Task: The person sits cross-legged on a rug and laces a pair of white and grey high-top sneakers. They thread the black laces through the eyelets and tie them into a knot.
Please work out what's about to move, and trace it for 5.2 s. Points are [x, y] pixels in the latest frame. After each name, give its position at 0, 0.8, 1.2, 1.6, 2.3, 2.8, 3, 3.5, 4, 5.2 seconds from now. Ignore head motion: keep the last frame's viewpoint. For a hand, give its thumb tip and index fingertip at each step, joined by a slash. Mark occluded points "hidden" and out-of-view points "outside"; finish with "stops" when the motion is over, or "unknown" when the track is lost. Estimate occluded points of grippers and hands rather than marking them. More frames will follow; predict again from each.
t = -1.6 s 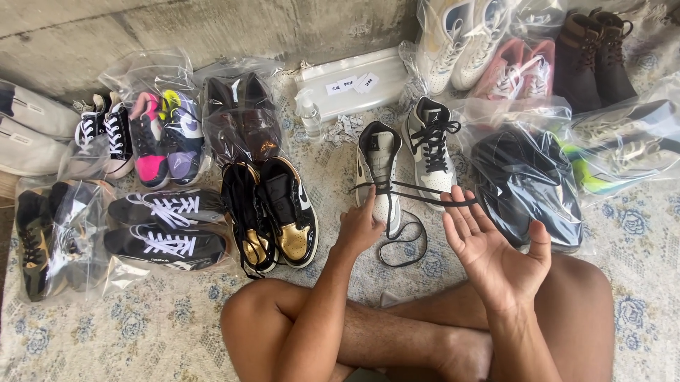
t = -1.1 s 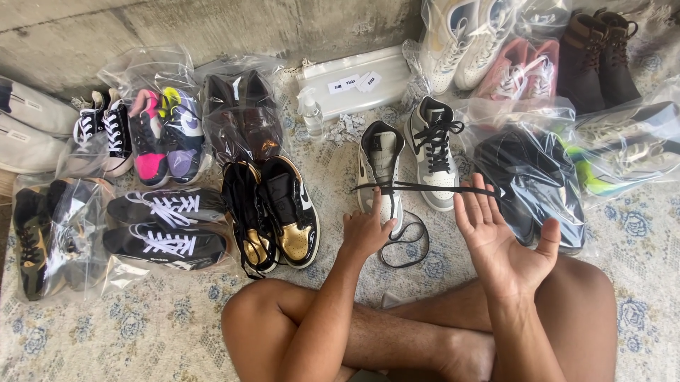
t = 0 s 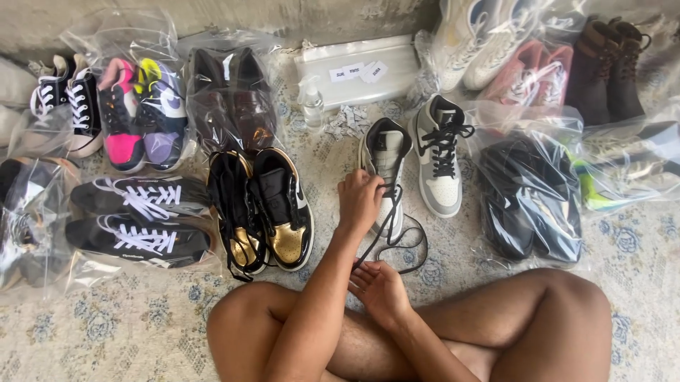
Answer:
black shoelace: [390, 221] [387, 203] [383, 206] [380, 206] [388, 201] [404, 209] [408, 209] [409, 208] [409, 214] [403, 213]
left hand: [382, 187]/[380, 183] [373, 182]/[372, 186] [361, 182]/[359, 183] [350, 183]/[351, 186] [355, 186]/[354, 185] [359, 183]/[355, 185] [359, 188]/[357, 189] [355, 196]/[353, 198] [358, 201]/[360, 202] [383, 185]/[370, 189]
right hand: [372, 263]/[356, 263] [374, 220]/[414, 188] [378, 217]/[411, 192] [392, 200]/[408, 198] [413, 191]/[409, 192] [450, 232]/[434, 225] [459, 227]/[440, 195] [493, 215]/[462, 186] [478, 253]/[454, 231] [445, 258]/[422, 240]

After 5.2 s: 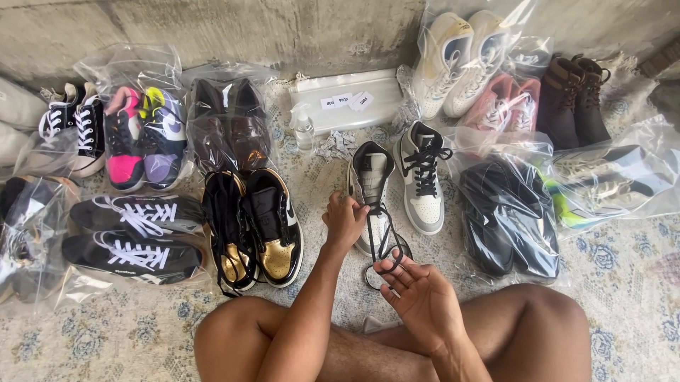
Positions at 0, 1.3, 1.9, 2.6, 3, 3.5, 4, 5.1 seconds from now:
black shoelace: [384, 231] [385, 227] [387, 228] [386, 237] [393, 239] [396, 236] [387, 234] [392, 228]
left hand: [367, 208]/[356, 211] [350, 213]/[349, 219] [346, 212]/[342, 210] [396, 238]/[395, 239] [396, 209]/[396, 218] [399, 232]/[401, 232] [393, 265]/[390, 262] [381, 237]/[378, 236]
right hand: [417, 268]/[397, 253] [442, 227]/[428, 218] [452, 238]/[443, 239] [386, 284]/[389, 283] [388, 287]/[391, 286] [390, 279]/[391, 279] [399, 247]/[392, 250] [404, 233]/[402, 212]

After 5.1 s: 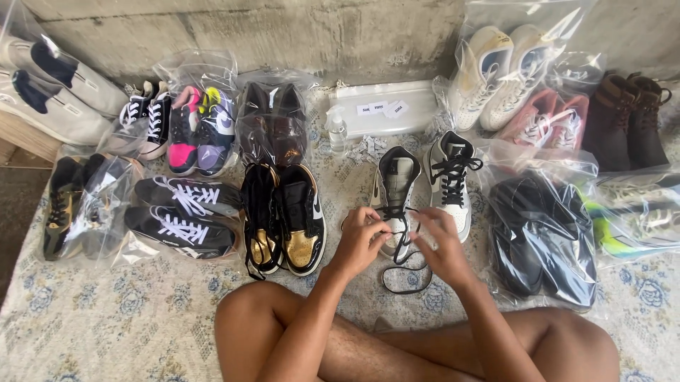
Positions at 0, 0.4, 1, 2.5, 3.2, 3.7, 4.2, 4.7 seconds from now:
black shoelace: [401, 228] [387, 222] [387, 227] [387, 223] [389, 226] [386, 222] [388, 227] [394, 231]
left hand: [389, 236]/[387, 235] [383, 231]/[379, 230] [378, 217]/[378, 217] [378, 215]/[382, 202] [379, 211]/[375, 212] [356, 205]/[359, 206] [350, 203]/[353, 202] [364, 206]/[364, 206]
right hand: [411, 234]/[411, 214] [393, 232]/[391, 233] [411, 245]/[406, 242] [370, 257]/[373, 260] [385, 230]/[404, 222] [374, 230]/[402, 218] [379, 261]/[409, 231] [394, 262]/[403, 268]

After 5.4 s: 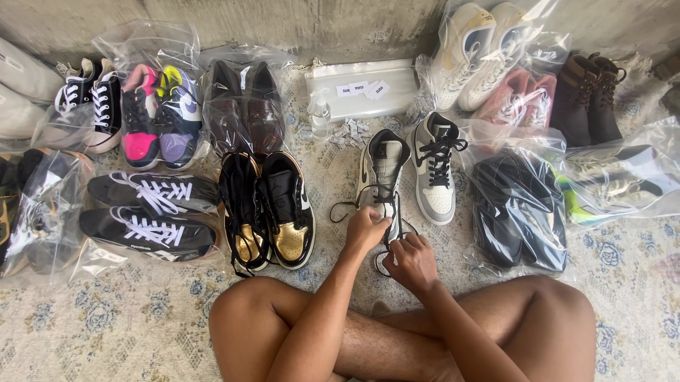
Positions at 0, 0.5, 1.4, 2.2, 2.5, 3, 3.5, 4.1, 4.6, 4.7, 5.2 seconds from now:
black shoelace: [386, 220] [393, 217] [392, 207] [390, 202] [390, 202] [392, 199] [394, 203] [397, 203] [391, 208] [391, 210] [398, 207]
left hand: [390, 222]/[379, 219] [380, 210]/[387, 198] [395, 206]/[391, 188] [366, 183]/[368, 179] [366, 183]/[367, 177] [366, 182]/[367, 176] [378, 191]/[379, 183] [399, 198]/[400, 194] [424, 222]/[426, 219] [428, 228]/[428, 223] [383, 203]/[385, 195]
right hand: [395, 254]/[396, 253] [409, 226]/[403, 208] [408, 200]/[395, 181] [403, 205]/[398, 175] [403, 202]/[398, 179] [405, 197]/[405, 188] [413, 194]/[411, 192] [427, 197]/[424, 188] [394, 220]/[395, 215] [393, 218]/[394, 215] [423, 194]/[417, 204]

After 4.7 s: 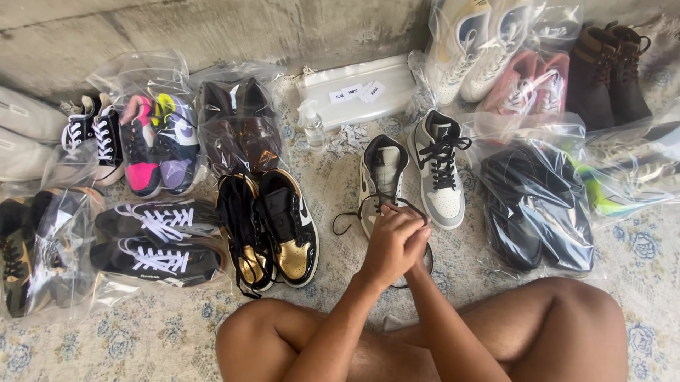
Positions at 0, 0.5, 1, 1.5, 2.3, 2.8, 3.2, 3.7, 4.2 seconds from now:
left hand: [427, 230]/[428, 223] [379, 204]/[381, 195] [410, 213]/[413, 200] [390, 229]/[395, 231] [378, 225]/[378, 227] [380, 196]/[382, 189] [381, 195]/[379, 193] [366, 195]/[368, 198] [357, 193]/[359, 194]
right hand: [394, 217]/[395, 213] [420, 192]/[415, 203] [424, 194]/[413, 195] [425, 196]/[419, 197] [408, 188]/[404, 189] [405, 192]/[401, 193] stops

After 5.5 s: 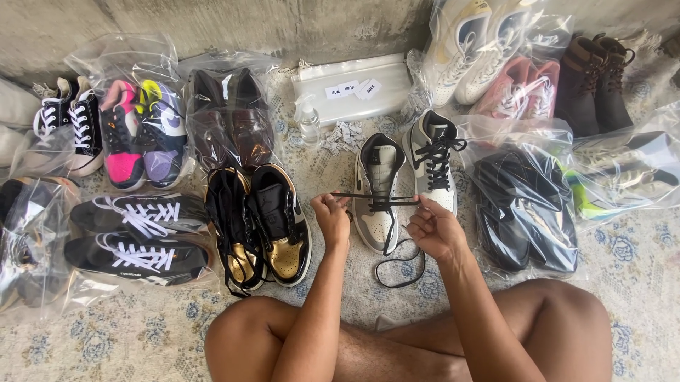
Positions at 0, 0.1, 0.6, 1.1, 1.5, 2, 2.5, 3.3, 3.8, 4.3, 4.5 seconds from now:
black shoelace: [386, 208] [386, 208] [386, 210] [394, 216] [394, 215] [394, 207] [394, 210] [392, 208] [392, 209] [399, 215] [399, 216]
left hand: [329, 197]/[330, 195] [325, 198]/[326, 197] [326, 198]/[324, 197] [381, 201]/[382, 197] [380, 200]/[378, 202] [374, 199]/[379, 194] [378, 201]/[380, 200] [360, 194]/[360, 193] [371, 196]/[371, 194] [406, 201]/[403, 197] [409, 204]/[407, 205]
right hand: [421, 195]/[417, 197] [423, 196]/[420, 198] [418, 198]/[412, 200] [417, 204]/[411, 206] [420, 203]/[415, 205] [428, 186]/[422, 184] [430, 183]/[425, 181] [417, 194]/[412, 193] stops

